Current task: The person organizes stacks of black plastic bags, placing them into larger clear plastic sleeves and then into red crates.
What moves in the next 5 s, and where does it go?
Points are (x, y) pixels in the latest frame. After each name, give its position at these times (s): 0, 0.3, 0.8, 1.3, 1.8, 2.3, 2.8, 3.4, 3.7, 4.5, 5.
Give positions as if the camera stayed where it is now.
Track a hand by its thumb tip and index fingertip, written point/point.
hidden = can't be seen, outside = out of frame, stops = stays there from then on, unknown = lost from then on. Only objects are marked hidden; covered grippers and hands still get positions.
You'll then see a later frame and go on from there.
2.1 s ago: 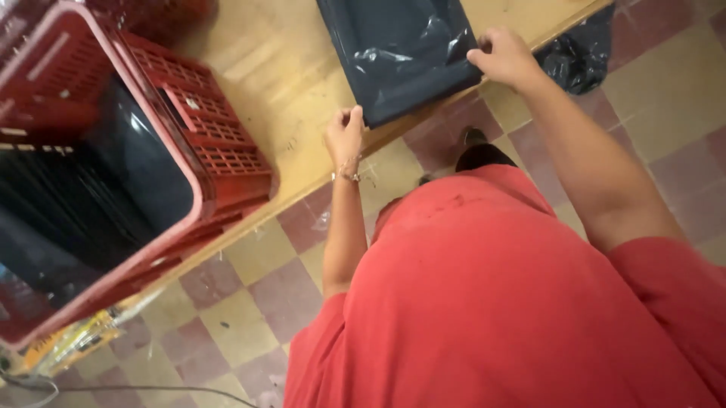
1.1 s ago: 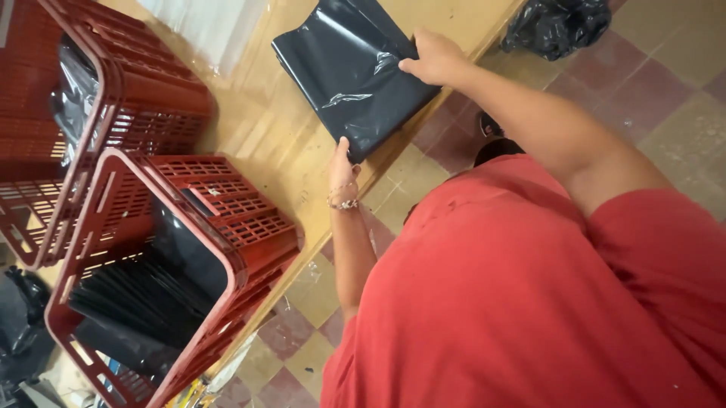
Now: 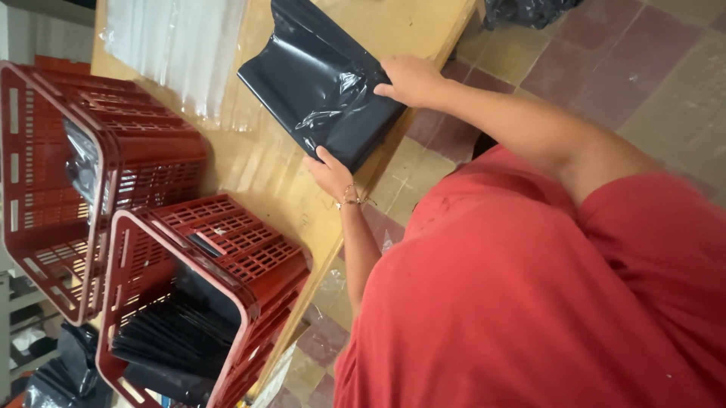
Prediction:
stack of black plastic bags: (322, 82) (323, 87) (323, 91) (324, 79) (322, 84) (326, 80) (320, 86) (322, 92) (325, 93) (325, 98) (324, 99)
clear plastic sleeve: (181, 62) (181, 62) (181, 62) (181, 62) (181, 62) (181, 62) (181, 62) (181, 62) (181, 62) (181, 62) (157, 62)
left hand: (317, 150)/(319, 152) (327, 159)/(332, 162) (317, 149)/(330, 162) (329, 145)/(317, 139) (334, 150)/(333, 152) (325, 142)/(319, 145) (278, 95)/(284, 118) (277, 100)/(278, 118) (278, 137)/(277, 132) (237, 127)/(244, 124) (148, 80)/(154, 88)
right hand: (375, 88)/(392, 79) (377, 93)/(405, 89) (365, 85)/(403, 93) (373, 87)/(387, 78) (374, 85)/(402, 91) (374, 90)/(389, 85) (307, 30)/(336, 33) (286, 42)/(303, 34) (290, 46)/(301, 35) (301, 49)/(306, 42) (217, 85)/(194, 59)

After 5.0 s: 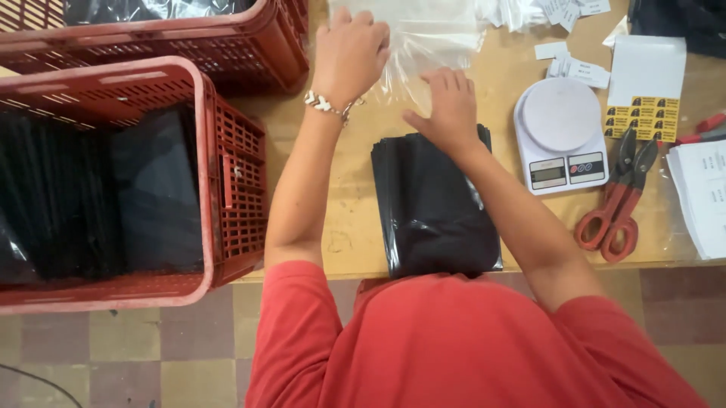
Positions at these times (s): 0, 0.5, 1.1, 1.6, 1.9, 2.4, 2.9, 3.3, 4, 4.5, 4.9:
clear plastic sleeve: (408, 51) (405, 102) (408, 113) (404, 108) (399, 112) (403, 114) (416, 98) (433, 111) (415, 103) (411, 103) (418, 97)
left hand: (382, 44)/(375, 50) (393, 121)/(386, 126) (385, 109)/(382, 110) (373, 106)/(371, 103) (365, 116)/(377, 111) (367, 116)/(379, 107) (377, 106)/(363, 110) (364, 115)/(356, 120) (369, 151)/(365, 150) (380, 155)/(380, 158) (380, 141)/(376, 151)
right hand: (410, 111)/(424, 80) (408, 121)/(426, 120) (425, 112)/(432, 117) (417, 109)/(430, 112) (403, 109)/(410, 107) (413, 109)/(410, 108) (472, 89)/(479, 90) (505, 87)/(521, 80) (472, 128)/(474, 120) (464, 130)/(471, 129) (491, 134)/(491, 139)

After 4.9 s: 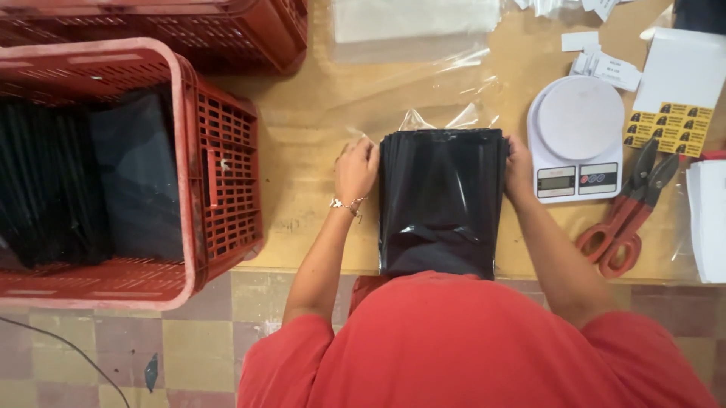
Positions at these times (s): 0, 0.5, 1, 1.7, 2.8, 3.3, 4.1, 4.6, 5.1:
stack of black plastic bags: (440, 203) (440, 203) (438, 202) (439, 206) (435, 199) (434, 200) (435, 209) (449, 214) (405, 164)
clear plastic sleeve: (422, 100) (440, 106) (438, 105) (441, 117) (434, 145) (433, 169) (435, 210) (451, 211) (412, 179)
left hand: (377, 147)/(373, 156) (399, 148)/(384, 160) (402, 147)/(386, 154) (439, 147)/(428, 152) (366, 205)/(365, 205) (396, 162)/(378, 158) (401, 278)/(388, 264) (369, 216)/(363, 215) (366, 260)/(363, 251)
right hand: (497, 143)/(497, 148) (519, 138)/(503, 150) (480, 145)/(505, 146) (478, 158)/(506, 157) (499, 190)/(497, 186) (476, 145)/(480, 146) (461, 268)/(468, 255) (515, 198)/(503, 210) (491, 214)/(491, 227)

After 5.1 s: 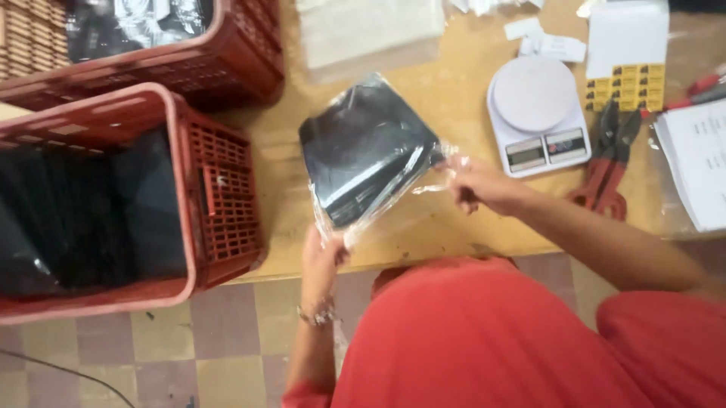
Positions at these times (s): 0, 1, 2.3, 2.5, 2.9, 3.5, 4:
stack of black plastic bags: (369, 150) (377, 167) (377, 167) (380, 180) (377, 175) (376, 178) (385, 201)
clear plastic sleeve: (374, 161) (383, 179) (382, 188) (379, 199) (385, 188) (381, 188) (392, 210)
small white paper label: (563, 49) (552, 53) (389, 167) (387, 172) (391, 173) (388, 176) (393, 190)
left hand: (343, 239)/(339, 231) (381, 273)/(368, 274) (425, 260)/(426, 254) (423, 270)/(425, 266) (415, 269)/(419, 266) (370, 229)/(341, 226) (383, 249)/(373, 244)
right hand: (455, 183)/(456, 195) (563, 57)/(574, 50) (404, 206)/(405, 184) (378, 224)/(372, 197) (436, 236)/(438, 209) (413, 170)/(432, 159) (424, 190)/(424, 203)

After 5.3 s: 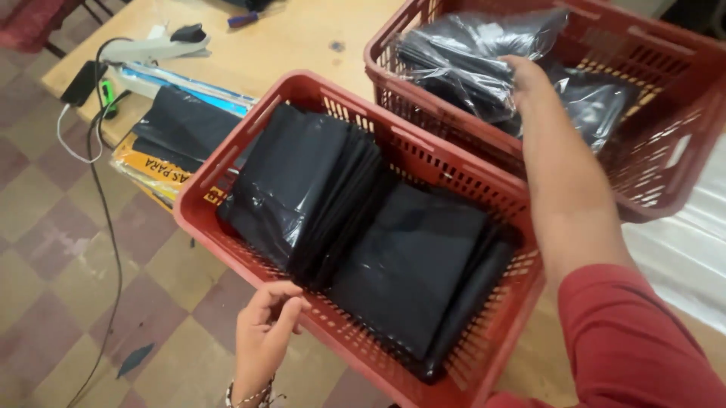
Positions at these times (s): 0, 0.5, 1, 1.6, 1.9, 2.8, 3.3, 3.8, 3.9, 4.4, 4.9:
stack of black plastic bags: (465, 62) (452, 95) hidden hidden hidden hidden hidden hidden hidden hidden hidden
clear plastic sleeve: (476, 54) (452, 95) hidden hidden hidden hidden hidden hidden hidden hidden hidden
stack of black plastic bags: (408, 266) (408, 266) (423, 243) (416, 244) (425, 238) (422, 237) (462, 269) outside outside outside (650, 407)
left hand: (298, 297)/(300, 290) (314, 278)/(308, 272) (389, 324)/(389, 301) (401, 294)/(389, 277) (397, 282)/(388, 277) (395, 317)/(390, 279) (468, 220)/(433, 266) outside outside outside outside/(593, 401)
right hand: (500, 56)/(504, 60) (475, 110)/(476, 99) (440, 333)/(419, 309) (417, 302)/(431, 291) (437, 322)/(414, 339) (416, 301)/(419, 303) (586, 281)/(542, 296) outside outside/(717, 378) outside outside

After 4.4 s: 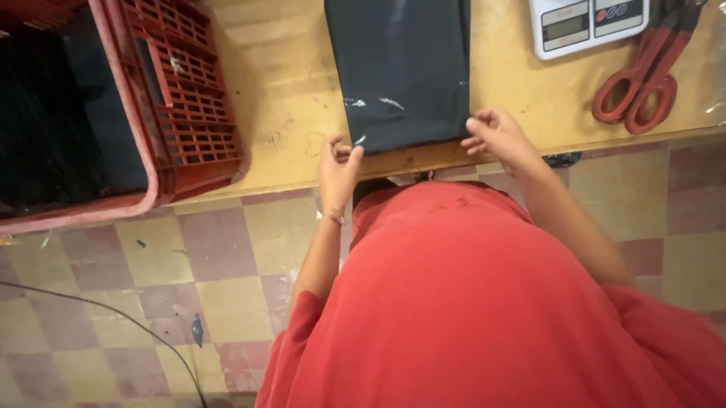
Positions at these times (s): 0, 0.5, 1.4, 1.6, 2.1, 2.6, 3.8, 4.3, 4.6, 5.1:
stack of black plastic bags: (402, 62) (399, 50) (417, 47) (400, 53) stops
stack of black plastic bags: (102, 108) (102, 108) (102, 108) (102, 108) (102, 108) (102, 108) (131, 81) (104, 98) outside (87, 124)
left hand: (362, 146)/(343, 136) (359, 102)/(355, 88) (362, 85)/(343, 67) (315, 142)/(301, 120) outside outside outside outside outside outside
right hand: (470, 117)/(476, 115) (458, 100)/(464, 104) (457, 124)/(472, 109) (463, 122)/(487, 101) (98, 159)/(95, 158) (134, 194)/(124, 189) (128, 176)/(134, 163) (92, 168)/(90, 153) outside outside

